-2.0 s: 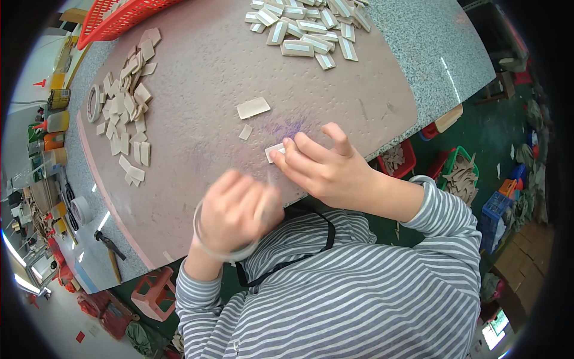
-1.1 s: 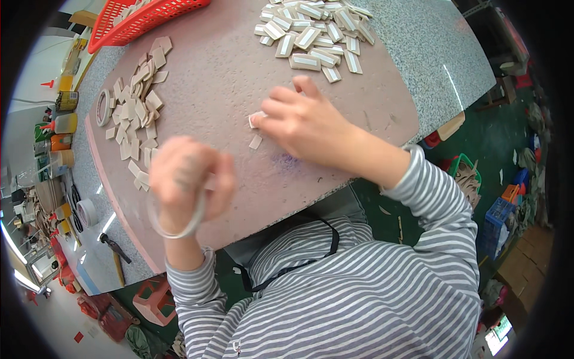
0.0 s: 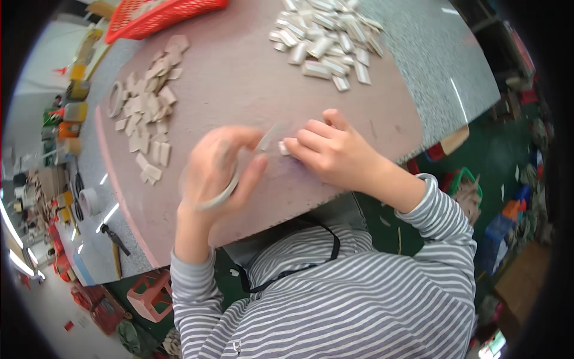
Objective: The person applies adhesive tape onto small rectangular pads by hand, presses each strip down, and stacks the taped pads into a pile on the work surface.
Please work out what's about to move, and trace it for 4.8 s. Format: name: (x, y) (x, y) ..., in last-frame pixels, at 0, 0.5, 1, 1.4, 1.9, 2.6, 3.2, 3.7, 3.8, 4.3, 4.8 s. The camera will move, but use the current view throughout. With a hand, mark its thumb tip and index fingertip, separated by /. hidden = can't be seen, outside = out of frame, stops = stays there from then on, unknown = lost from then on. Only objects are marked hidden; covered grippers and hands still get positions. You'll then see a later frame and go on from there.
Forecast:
thin white tape roll: (211, 184) (149, 107) (209, 173) (178, 127) (217, 171) (225, 205) (241, 239) (239, 211) (243, 209) (229, 256) (236, 177)
beige rectangular pad: hidden hidden (262, 119) (277, 166) (286, 165) (286, 165) (279, 167) (293, 171) (294, 171) (287, 173) (302, 63)
beige rectangular pad: hidden hidden hidden hidden (236, 162) (247, 129) stops
left hand: (259, 158)/(255, 144) (165, 84)/(158, 71) (236, 144)/(227, 124) (194, 96)/(185, 85) (259, 141)/(243, 129) (268, 174)/(266, 181) (277, 199)/(265, 209) (280, 177)/(275, 182) (287, 174)/(279, 179) (271, 214)/(268, 226) (273, 140)/(263, 149)
right hand: (302, 157)/(289, 141) (194, 60)/(172, 52) (275, 130)/(272, 113) (285, 171)/(276, 154) (276, 139)/(268, 132) (319, 163)/(320, 154) (300, 184)/(283, 167) (306, 165)/(298, 148) (319, 179)/(311, 160) (302, 185)/(293, 165) (296, 159)/(286, 142)

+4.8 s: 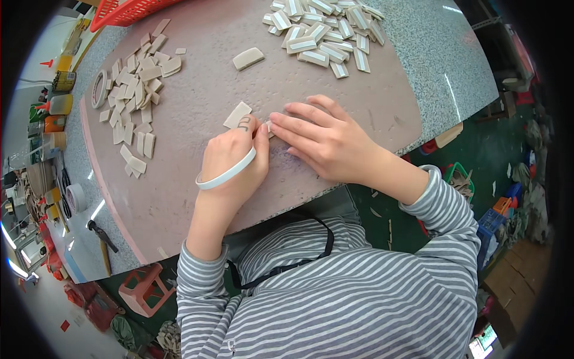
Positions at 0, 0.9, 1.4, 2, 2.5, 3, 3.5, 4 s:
thin white tape roll: (226, 169) (229, 183) (218, 230) (178, 166) (188, 139) (191, 130) (230, 201) (223, 245)
beige rectangular pad: (270, 131) (280, 145) (266, 153) hidden hidden hidden hidden hidden
beige rectangular pad: (238, 115) (238, 115) (238, 115) (238, 115) (238, 115) (238, 115) (291, 170) (281, 171)
beige rectangular pad: hidden hidden hidden hidden (241, 110) (258, 121) (275, 132) (275, 132)
left hand: (265, 129)/(254, 138) (271, 144)/(263, 151) (265, 187)/(257, 183) (203, 128)/(189, 113) (221, 104)/(208, 94) (224, 94)/(212, 82) (282, 173)/(276, 175) (275, 214)/(263, 223)
right hand: (290, 149)/(279, 130) (303, 156)/(296, 134) (289, 155)/(274, 141) (228, 117)/(231, 112) (237, 116)/(240, 118) (262, 135)/(269, 108) (317, 194)/(320, 186) (298, 189)/(286, 170)

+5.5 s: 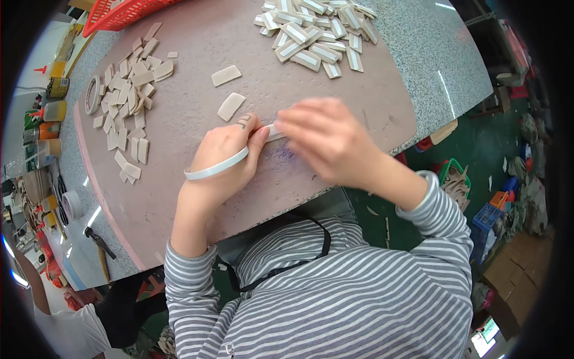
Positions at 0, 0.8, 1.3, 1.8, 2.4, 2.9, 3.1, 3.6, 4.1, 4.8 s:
thin white tape roll: (216, 164) (190, 192) (201, 203) (227, 217) (225, 204) (194, 241) (192, 221) (208, 216) (193, 157) (151, 196)
beige rectangular pad: (226, 75) (226, 75) (226, 75) (226, 75) (226, 75) (226, 75) (226, 75) (226, 75) (226, 75) (243, 120)
beige rectangular pad: (274, 131) (268, 149) (268, 146) hidden hidden hidden hidden hidden hidden hidden
beige rectangular pad: (231, 106) (231, 106) (231, 106) (288, 164) (283, 170) (273, 170) (270, 169) (274, 166) (296, 34) (299, 31)
left hand: (265, 132)/(254, 137) (236, 159)/(234, 165) (244, 155)/(229, 160) (274, 199)/(266, 183) (279, 176)/(266, 175) (238, 191)/(228, 208) (230, 177)/(222, 186) (259, 171)/(244, 171) (239, 123)/(235, 131) (188, 141)/(178, 152)
right hand: (293, 140)/(285, 123) (278, 145)/(273, 138) (291, 169)/(276, 144) (266, 58)/(257, 41) (303, 200)/(294, 174) (291, 180)/(286, 165) (285, 175)/(284, 165) (299, 191)/(289, 165) (293, 53)/(295, 42) (264, 123)/(258, 117)

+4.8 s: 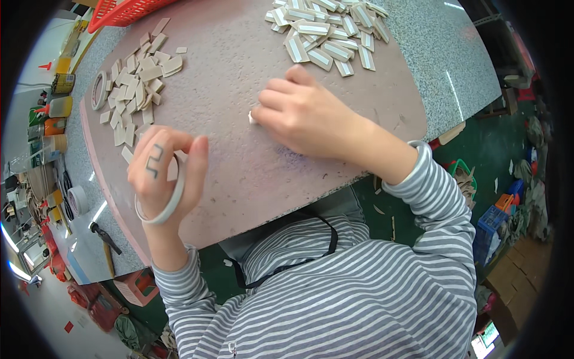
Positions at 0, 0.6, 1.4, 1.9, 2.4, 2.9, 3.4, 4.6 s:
thin white tape roll: (160, 193) (223, 176) (215, 177) (179, 229) (228, 196) (176, 222) (230, 192) (184, 156)
beige rectangular pad: (253, 117) (270, 135) hidden hidden hidden hidden hidden hidden
beige rectangular pad: hidden hidden (242, 105) (276, 159) (277, 156) (268, 164) (278, 157) hidden
beige rectangular pad: hidden hidden (178, 77) (242, 118) (256, 118) (256, 118) (256, 118) (250, 119)
left hand: (198, 137)/(188, 149) (266, 136)/(253, 141) (256, 149)/(248, 124) (214, 185)/(208, 191) (275, 166)/(261, 165) (216, 174)/(205, 184) (278, 159)/(263, 162) (232, 127)/(217, 126)
right hand: (275, 120)/(269, 114) (296, 162)/(283, 136) (255, 63)/(255, 58) (263, 149)/(245, 115) (300, 191)/(291, 161) (290, 170)/(273, 160) (299, 191)/(289, 159) (265, 145)/(255, 123)

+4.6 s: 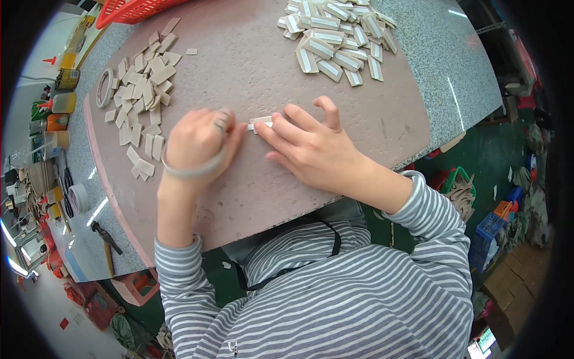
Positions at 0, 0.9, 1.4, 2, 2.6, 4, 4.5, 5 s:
thin white tape roll: (194, 158) (210, 198) (159, 159) (161, 170) (222, 213) (214, 206) (231, 211) (217, 216)
beige rectangular pad: (261, 124) (272, 149) hidden hidden hidden hidden hidden hidden
beige rectangular pad: hidden hidden hidden (205, 87) (269, 113) stops
left hand: (243, 131)/(229, 130) (254, 155)/(240, 159) (186, 118)/(173, 110) (176, 128)/(170, 121) (271, 186)/(267, 190) (249, 168)/(247, 181) (272, 175)/(271, 182) (265, 178)/(249, 179)
right hand: (275, 150)/(266, 128) (297, 171)/(287, 145) (307, 79)/(301, 69) (233, 105)/(220, 97) (327, 193)/(321, 168) (302, 186)/(303, 179) (327, 194)/(328, 186) (305, 196)/(293, 165)

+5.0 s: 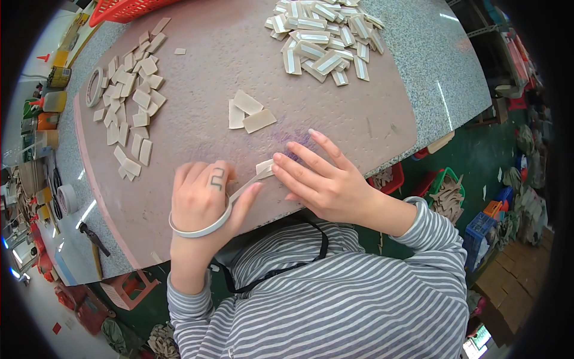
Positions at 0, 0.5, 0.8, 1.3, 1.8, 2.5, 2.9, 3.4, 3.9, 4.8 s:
thin white tape roll: (201, 216) (187, 232) (183, 208) (202, 214) (196, 207) (210, 253) (231, 231) (220, 208) (209, 223) (233, 218)
beige rectangular pad: (265, 168) (284, 58) hidden hidden hidden hidden hidden hidden hidden hidden
beige rectangular pad: (259, 121) (259, 121) (272, 166) (273, 166) (273, 164) (272, 163) (269, 119) (265, 58) stops
beige rectangular pad: (248, 102) (248, 102) (248, 102) (248, 102) (248, 102) (248, 102) (279, 168) (278, 167) (270, 168) (280, 170)
left hand: (249, 178)/(232, 179) (215, 186)/(210, 197) (228, 171)/(224, 179) (255, 175)/(236, 172) (244, 176)/(240, 180) (273, 223)/(258, 240) (276, 211)/(264, 198) (268, 176)/(262, 180) (251, 183)/(238, 185) (274, 177)/(262, 180)
right hand: (289, 196)/(277, 164) (288, 85)/(291, 62) (287, 213)/(281, 167) (289, 200)/(285, 165) (282, 161)/(271, 151) (285, 181)/(274, 163) (261, 114)/(238, 98) (296, 159)/(290, 128) (282, 196)/(273, 167) (300, 201)/(289, 176)

